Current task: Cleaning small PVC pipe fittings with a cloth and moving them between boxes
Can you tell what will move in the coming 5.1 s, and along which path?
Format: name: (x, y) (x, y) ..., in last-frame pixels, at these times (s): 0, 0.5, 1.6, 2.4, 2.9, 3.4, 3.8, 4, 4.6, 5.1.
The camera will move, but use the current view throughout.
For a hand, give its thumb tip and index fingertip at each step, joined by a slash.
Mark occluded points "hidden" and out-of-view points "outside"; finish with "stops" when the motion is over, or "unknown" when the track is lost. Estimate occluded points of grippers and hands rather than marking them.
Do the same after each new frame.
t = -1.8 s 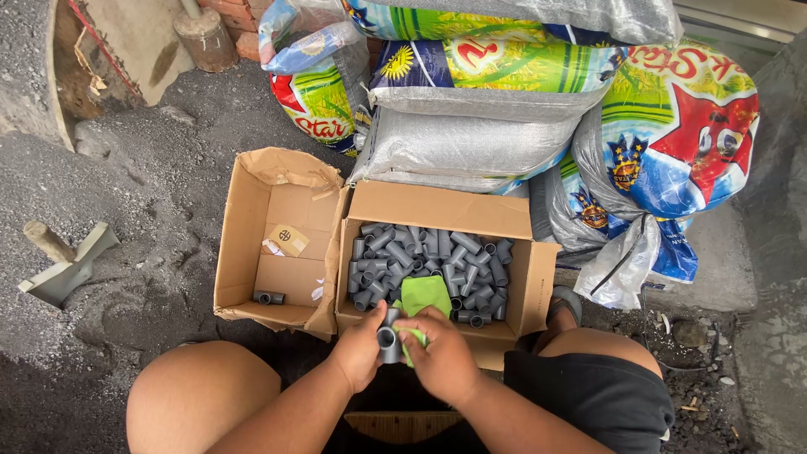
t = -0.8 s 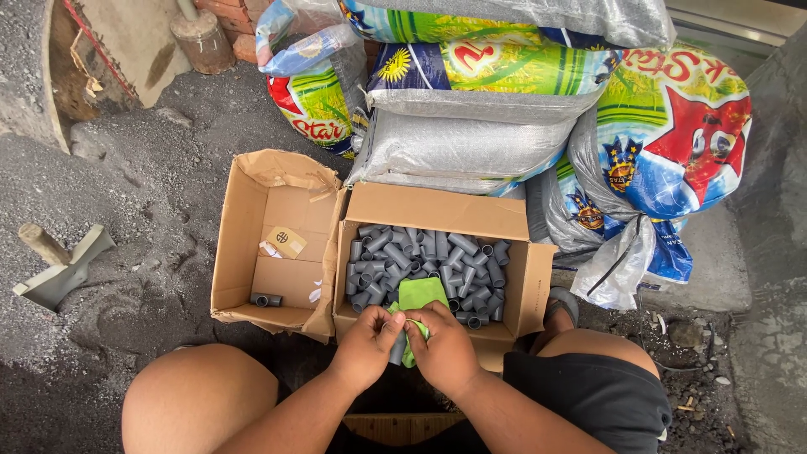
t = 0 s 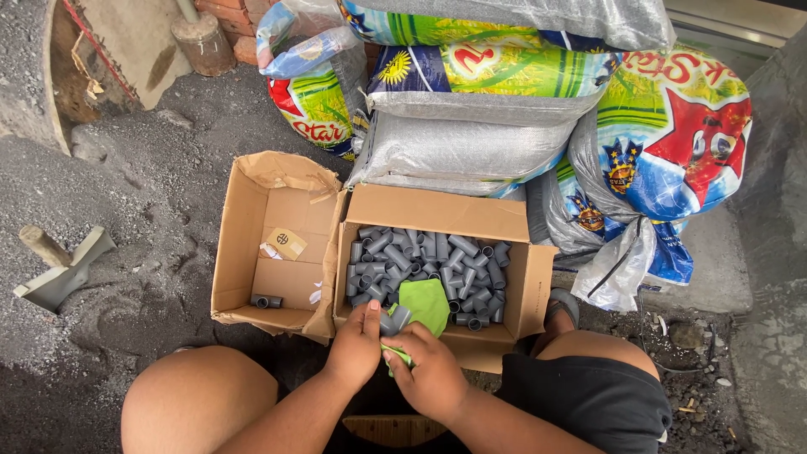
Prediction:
left hand: (372, 304)/(384, 318) (379, 304)/(389, 322) (386, 310)/(401, 317) (388, 311)/(407, 323) (387, 307)/(403, 323) (388, 312)/(397, 302) (389, 316)/(390, 287) (398, 322)/(399, 297) (398, 329)/(393, 307) (396, 329)/(393, 321)
right hand: (387, 354)/(383, 339) (393, 343)/(387, 329) (402, 332)/(395, 312) (407, 333)/(399, 306) (406, 332)/(400, 314) (407, 330)/(403, 317) (410, 323)/(412, 315) (413, 324)/(416, 310) (407, 332)/(405, 318) (421, 327)/(416, 310)

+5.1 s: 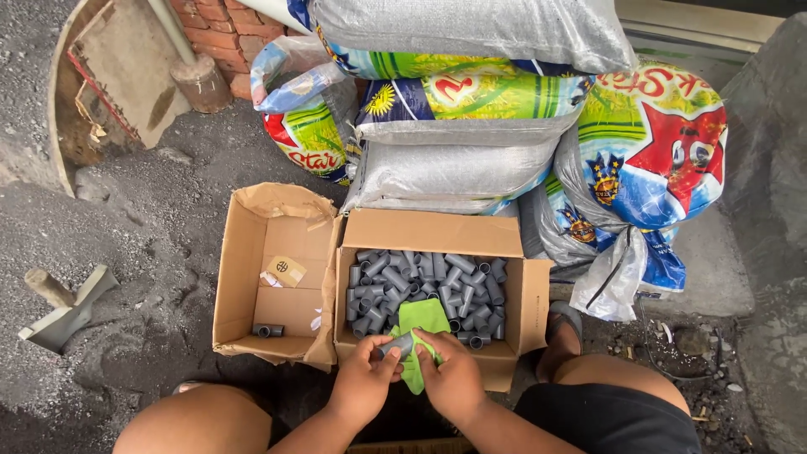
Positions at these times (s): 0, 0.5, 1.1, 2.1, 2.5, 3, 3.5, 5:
left hand: (396, 350)/(393, 343) (399, 356)/(398, 356) (398, 355)/(398, 359) (397, 355)/(399, 348) (392, 349)/(396, 346) (401, 359)/(407, 342) (408, 367)/(405, 341) (401, 368)/(401, 325)
right hand: (420, 347)/(415, 330) (414, 366)/(402, 342) (415, 365)/(402, 346) (409, 365)/(407, 333) (413, 364)/(407, 333) (417, 363)/(410, 339) (419, 359)/(413, 325) (412, 367)/(412, 336)

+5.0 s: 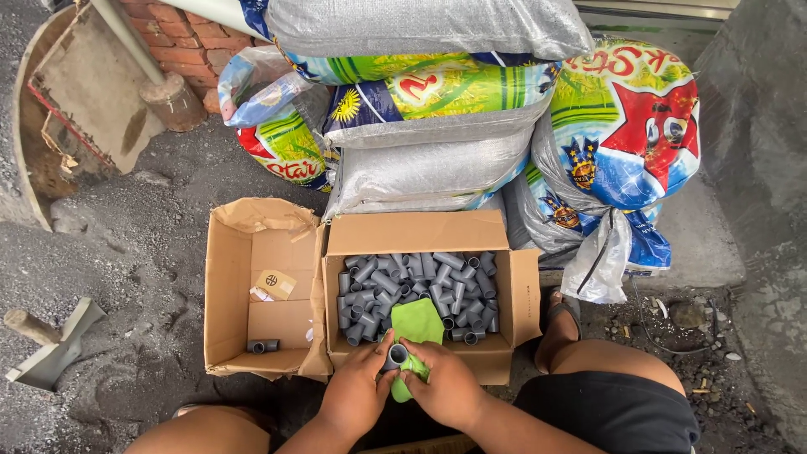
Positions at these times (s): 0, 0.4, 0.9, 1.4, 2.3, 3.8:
left hand: (394, 373)/(391, 330) (398, 372)/(391, 328) (397, 371)/(389, 325) (398, 368)/(391, 331) (399, 365)/(387, 346) (390, 366)/(387, 351)
right hand: (404, 372)/(402, 341) (407, 361)/(400, 338) (408, 354)/(406, 335) (408, 354)/(400, 334) (409, 345)/(404, 325) (388, 368)/(381, 350)

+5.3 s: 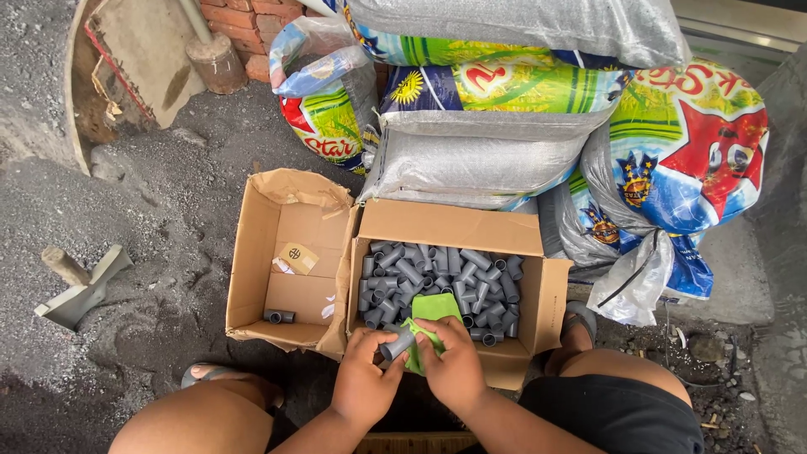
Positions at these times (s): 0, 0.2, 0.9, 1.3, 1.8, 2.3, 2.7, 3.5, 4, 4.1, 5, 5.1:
gray PVC tee fitting: (397, 344) (395, 339) (393, 334) (390, 329) (391, 340) (392, 344) (388, 341) (385, 340) (387, 344) (389, 344) (400, 344) (398, 345)
left hand: (402, 355)/(395, 338) (395, 353)/(387, 338) (377, 340)/(377, 345) (385, 339)/(381, 347) (377, 338)/(390, 347) (379, 348)/(397, 356) (373, 347)/(392, 350) (373, 329)/(386, 351) (376, 330)/(396, 343) (378, 330)/(398, 344) (388, 333)/(397, 349) (387, 333)/(395, 351)
right hand: (421, 336)/(416, 321) (411, 348)/(404, 330) (397, 356)/(389, 340) (403, 350)/(396, 337) (403, 352)/(393, 349) (407, 352)/(397, 348) (406, 349)/(396, 345) (408, 337)/(400, 330) (405, 339)/(398, 327) (406, 336)/(399, 324) (413, 333)/(401, 327) (414, 330)/(403, 323)

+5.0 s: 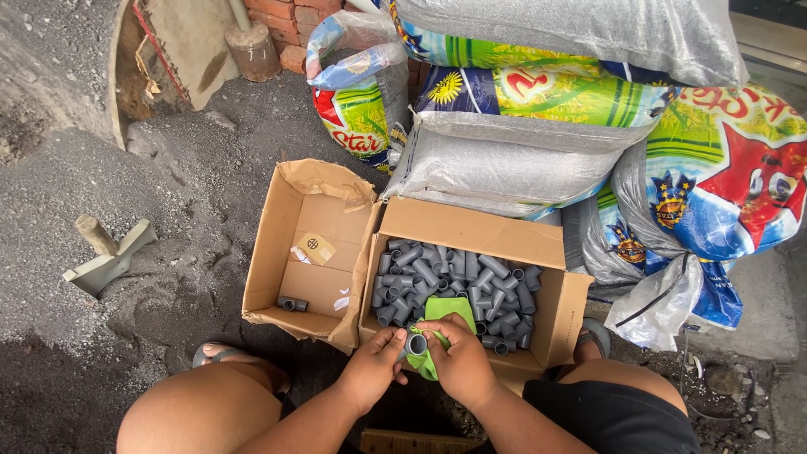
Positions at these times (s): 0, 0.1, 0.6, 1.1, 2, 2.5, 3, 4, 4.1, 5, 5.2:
green cloth: (445, 322) (445, 322) (443, 321) (447, 320) (446, 317) (442, 319) (447, 320) (436, 336) (439, 334) (516, 293) (506, 291)
gray PVC tee fitting: (414, 344) (412, 345) (406, 337) (405, 338) (398, 326) (392, 325) (391, 324) (399, 314) (391, 308) (310, 293) (305, 302)
left hand: (403, 332)/(410, 349) (402, 331)/(408, 351) (397, 329)/(405, 346) (395, 334)/(399, 339) (405, 337)/(394, 333) (399, 338)/(386, 328) (398, 337)/(391, 330) (400, 322)/(395, 313) (392, 317)/(387, 305) (316, 301)/(302, 294) (311, 304)/(303, 296)
right hand: (428, 334)/(416, 327) (429, 331)/(419, 323) (429, 333)/(419, 326) (412, 350)/(403, 338) (414, 342)/(405, 328) (416, 326)/(411, 314) (403, 343)/(397, 328) (447, 318)/(444, 311) (458, 313)/(454, 303) (573, 261)/(574, 259) (549, 264)/(551, 262)

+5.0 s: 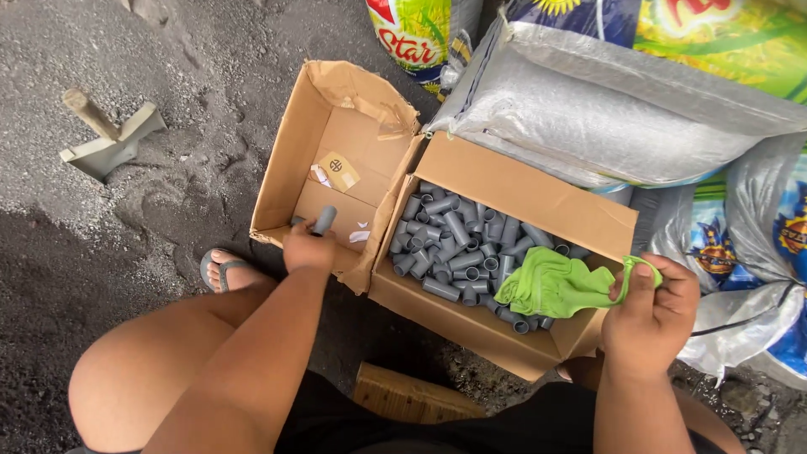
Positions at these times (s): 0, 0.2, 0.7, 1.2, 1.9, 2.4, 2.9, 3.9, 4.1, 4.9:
green cloth: (559, 285) (546, 279) (482, 268) (427, 253) (435, 258) (444, 263) (489, 276) (552, 300) (547, 303) (526, 315)
gray PVC tee fitting: (323, 221) (317, 228) (327, 227) (315, 223) (300, 217) (301, 227) stops
gray PVC tee fitting: hidden hidden hidden hidden hidden hidden hidden (425, 261) (430, 253) (446, 316)
left hand: (328, 233)/(314, 221) (323, 234)/(316, 222) (312, 232)/(322, 226) (320, 226)/(319, 215) (322, 243)/(325, 219) (352, 197)/(346, 197) (434, 251)/(437, 234) (417, 251)/(420, 243) (434, 244)/(440, 231) (454, 270)/(447, 292)
right hand: (647, 269)/(648, 265) (612, 263)/(614, 260) (389, 279)/(390, 268) (330, 279)/(329, 274) (354, 283)/(355, 282) (379, 281)/(371, 262) (529, 256)/(518, 266) (504, 309)/(486, 308) (507, 298)/(495, 303) (459, 316)/(465, 294)

